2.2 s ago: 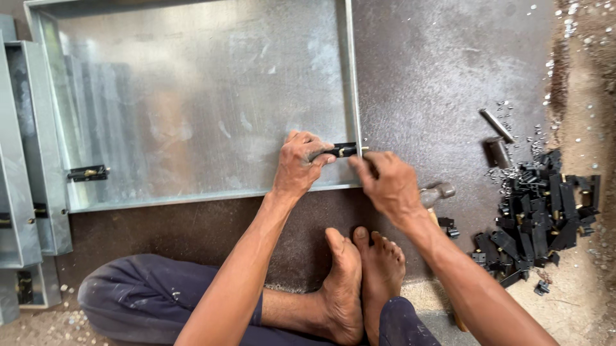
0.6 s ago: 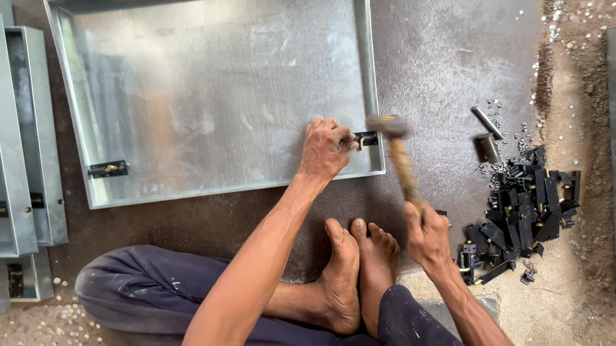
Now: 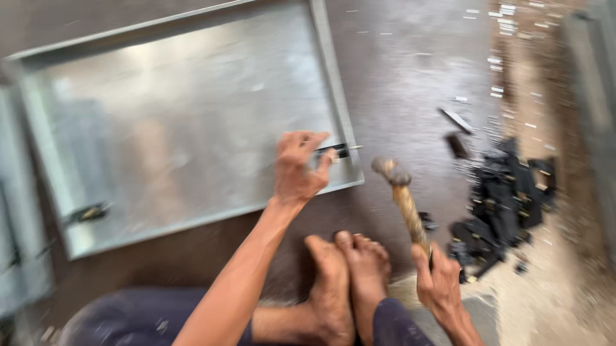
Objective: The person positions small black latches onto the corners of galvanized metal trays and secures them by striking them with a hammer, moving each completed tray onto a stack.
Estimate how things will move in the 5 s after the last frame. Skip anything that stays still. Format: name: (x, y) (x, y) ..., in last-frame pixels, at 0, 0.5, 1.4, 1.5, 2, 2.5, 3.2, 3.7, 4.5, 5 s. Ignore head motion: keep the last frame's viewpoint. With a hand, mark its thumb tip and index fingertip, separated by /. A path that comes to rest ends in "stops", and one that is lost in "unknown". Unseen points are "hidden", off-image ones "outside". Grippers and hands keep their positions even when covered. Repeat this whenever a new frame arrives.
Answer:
galvanized metal tray: (188, 125) (188, 125) (188, 125) (188, 125) (188, 125) (188, 125) (188, 125) (188, 125) (188, 125) (187, 140)
wooden-handled ball-peen hammer: (409, 213) (433, 234) (396, 207) (426, 231) (446, 231) (437, 229) (430, 244) (388, 192) (467, 246) (472, 259)
thin steel rod punch: (456, 120) (441, 111) (340, 157) (335, 138) (442, 218) stops
thick dark steel cylinder: (457, 145) (457, 145) (457, 145) (457, 145) (455, 136) (336, 137) (340, 141) (344, 139) (386, 236) (386, 236)
left hand: (338, 151)/(336, 138) (434, 110)/(437, 107) (339, 148)/(343, 142) (341, 145)/(346, 135) (439, 133)/(449, 126) (346, 145)/(345, 130) (337, 145)/(342, 131) (335, 143)/(340, 129) (349, 170)/(341, 150) (344, 206)/(323, 156)
right hand: (415, 244)/(419, 252) (439, 270)/(440, 272) (420, 239)/(426, 257) (440, 265)/(438, 278) (453, 266)/(448, 273) (441, 257)/(439, 279) (437, 266)/(436, 288) (427, 211)/(446, 210) (458, 264)/(472, 266) (452, 167)/(456, 159)

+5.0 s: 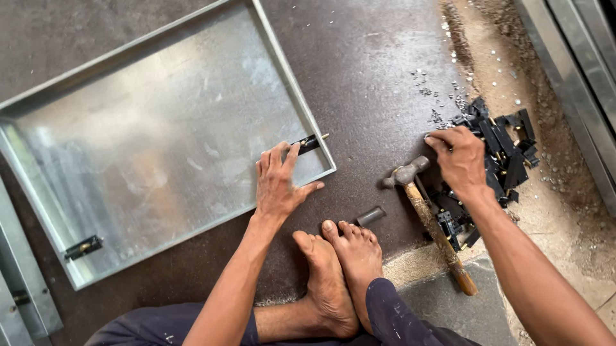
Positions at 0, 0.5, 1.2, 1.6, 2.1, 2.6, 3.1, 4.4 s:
galvanized metal tray: (164, 144) (167, 135) (174, 137) (166, 136) stops
wooden-handled ball-peen hammer: (432, 227) (432, 227) (422, 216) (335, 182) (325, 179) (311, 171) (332, 119) (279, 208)
black latch with brass pin: (304, 145) (310, 99) (312, 122) stops
short dark metal punch: hidden (274, 158) hidden hidden hidden (290, 158) (280, 105) (269, 136)
left hand: (325, 190)/(298, 145) (299, 162)/(280, 162) (301, 174)/(293, 168) (301, 174)/(295, 169) (302, 176)/(295, 172) (299, 154)/(291, 146) (296, 116)/(283, 114) (289, 133)/(275, 141)
right hand: (429, 140)/(433, 132) (336, 158)/(331, 149) (440, 247)/(461, 237) (382, 217)/(384, 227) (375, 215)/(382, 236) (371, 203)/(377, 221) (395, 189)/(388, 202) (328, 188)/(329, 163)

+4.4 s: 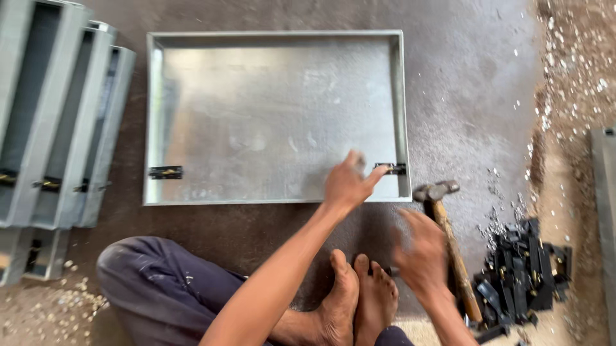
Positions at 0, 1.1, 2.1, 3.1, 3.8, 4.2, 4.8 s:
galvanized metal tray: (277, 119) outside outside hidden hidden hidden hidden
stained galvanized metal tray: hidden hidden hidden hidden (266, 113) (242, 114) (240, 132)
wooden-handled ball-peen hammer: (450, 245) (450, 245) (450, 245) (450, 245) (450, 245) (435, 237) (434, 246)
short dark metal punch: (360, 165) hidden hidden hidden hidden (302, 194) (375, 223)
left hand: (381, 172)/(360, 172) outside (128, 120)/(134, 127) (493, 274)/(472, 263) (234, 198)/(246, 221) (321, 202)/(304, 194) (393, 228)/(382, 222)
right hand: (396, 233)/(406, 212) (173, 169)/(153, 152) (385, 171)/(384, 165) (548, 270)/(560, 265) (324, 257)/(317, 243) (443, 272)/(452, 265) (504, 244)/(501, 241)

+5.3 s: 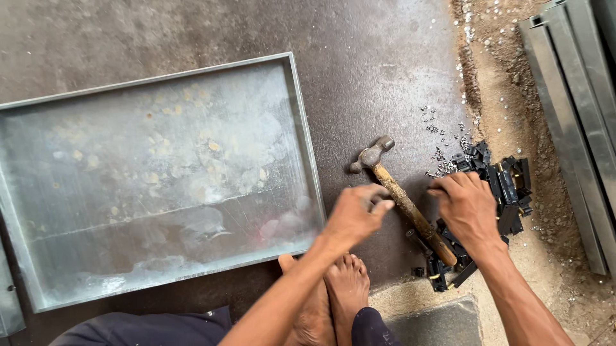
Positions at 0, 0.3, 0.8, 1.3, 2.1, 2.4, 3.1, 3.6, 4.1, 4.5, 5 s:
wooden-handled ball-peen hammer: (407, 207) (407, 207) (407, 207) (407, 207) (407, 207) (395, 192) (367, 158) (352, 125) (434, 131) (491, 161) (431, 165)
black latch with brass pin: hidden (356, 163) (256, 86) (258, 68) (252, 61) (255, 68) (258, 80) (257, 84) (266, 68) stops
thin steel rod punch: hidden hidden hidden hidden hidden hidden hidden (415, 238) (415, 238) (368, 170) (281, 49)
short dark metal punch: (375, 200) (348, 178) (305, 141) (262, 106) (271, 106) (269, 107) (272, 112) hidden hidden hidden hidden
left hand: (392, 202)/(389, 197) (361, 176)/(364, 164) (267, 118)/(261, 94) (274, 106)/(276, 96) (290, 102)/(282, 90) (290, 101)/(284, 94) (296, 111)/(287, 101) (291, 106)/(285, 106) (299, 111)/(293, 97) (422, 237)/(434, 231) (301, 66)/(301, 51)
right hand: (432, 191)/(435, 182) (421, 170)/(429, 156) (444, 123)/(445, 122) (319, 88)/(311, 79) (304, 106)/(314, 101) (331, 139)/(340, 123) (372, 187)/(383, 180) (355, 147)/(361, 170) (438, 174)/(430, 199) (491, 205)/(477, 228) (437, 205)/(431, 229)

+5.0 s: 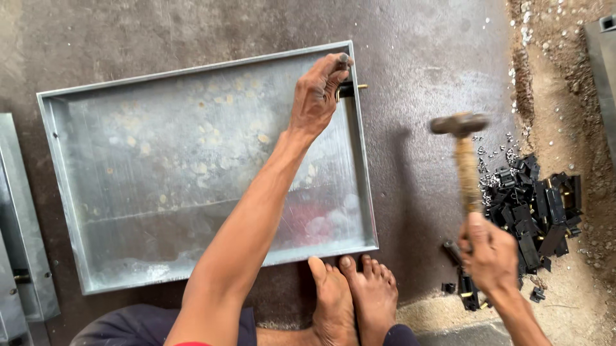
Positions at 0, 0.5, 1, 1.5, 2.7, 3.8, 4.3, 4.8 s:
stained galvanized metal tray: (212, 168) (212, 168) (212, 168) (212, 168) (212, 168) (212, 168) (212, 168) (188, 159)
wooden-handled ball-peen hammer: (468, 178) (541, 94) (435, 130) (489, 164) (492, 82) (455, 235) (460, 268) (460, 268)
black latch with brass pin: (346, 90) (346, 90) (346, 90) (346, 90) (346, 90) (346, 90) (346, 90) (332, 70)
thin steel rod punch: (344, 62) (348, 67) (339, 66) (475, 191) stops
thick dark steel cylinder: (453, 253) (453, 253) (453, 253) hidden (346, 63) (505, 96) stops
short dark metal punch: hidden hidden hidden hidden hidden hidden (265, 243) (206, 270)
left hand: (346, 71)/(349, 56) (346, 77)/(350, 63) (359, 76)/(359, 71) (436, 247)/(456, 237) (340, 68)/(347, 49) (342, 94)/(333, 72) (287, 240)/(275, 232) (246, 276)/(221, 276)
right hand: (475, 219)/(464, 242) (489, 148)/(473, 174) (454, 164)/(455, 201) (493, 204)/(480, 230) (490, 155)/(469, 184) (470, 256)/(475, 256) (476, 152)/(485, 147) (402, 158)/(400, 143)

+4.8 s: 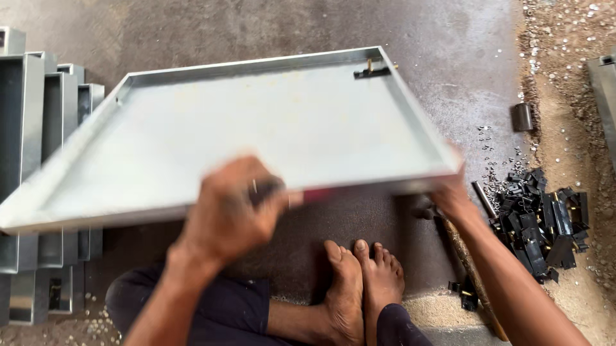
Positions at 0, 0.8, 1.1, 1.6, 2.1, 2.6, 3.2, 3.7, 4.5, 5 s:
stained galvanized metal tray: (245, 135) (272, 155) (264, 157) (264, 157) (264, 157) (264, 157) (264, 157) (264, 157) (270, 137) outside
wooden-handled ball-peen hammer: (467, 261) (465, 245) (464, 223) (408, 135) (411, 129) (464, 86) (444, 115) (402, 162) (446, 190) (446, 203)
black latch with brass pin: (372, 72) (370, 95) (370, 95) (370, 95) (370, 95) (370, 95) (370, 95) (370, 95) (359, 66) (263, 115)
short dark metal punch: (264, 190) (309, 234) (307, 110) hidden hidden hidden hidden hidden hidden hidden
left hand: (294, 200)/(274, 200) (327, 229)/(310, 235) (320, 120)/(312, 107) (364, 98)/(350, 59) (364, 99)/(348, 69) (361, 102)/(346, 58) (363, 102)/(347, 59) (363, 104)/(349, 63) (335, 205)/(319, 206) outside
right hand: (419, 163)/(418, 149) (457, 261)/(487, 247) (468, 246)/(477, 244) (418, 176)/(418, 194) (422, 168)/(423, 194) (442, 150)/(431, 166) (433, 158)/(425, 175) (417, 189)/(419, 217) (431, 206)/(440, 198) (424, 63)/(423, 67)

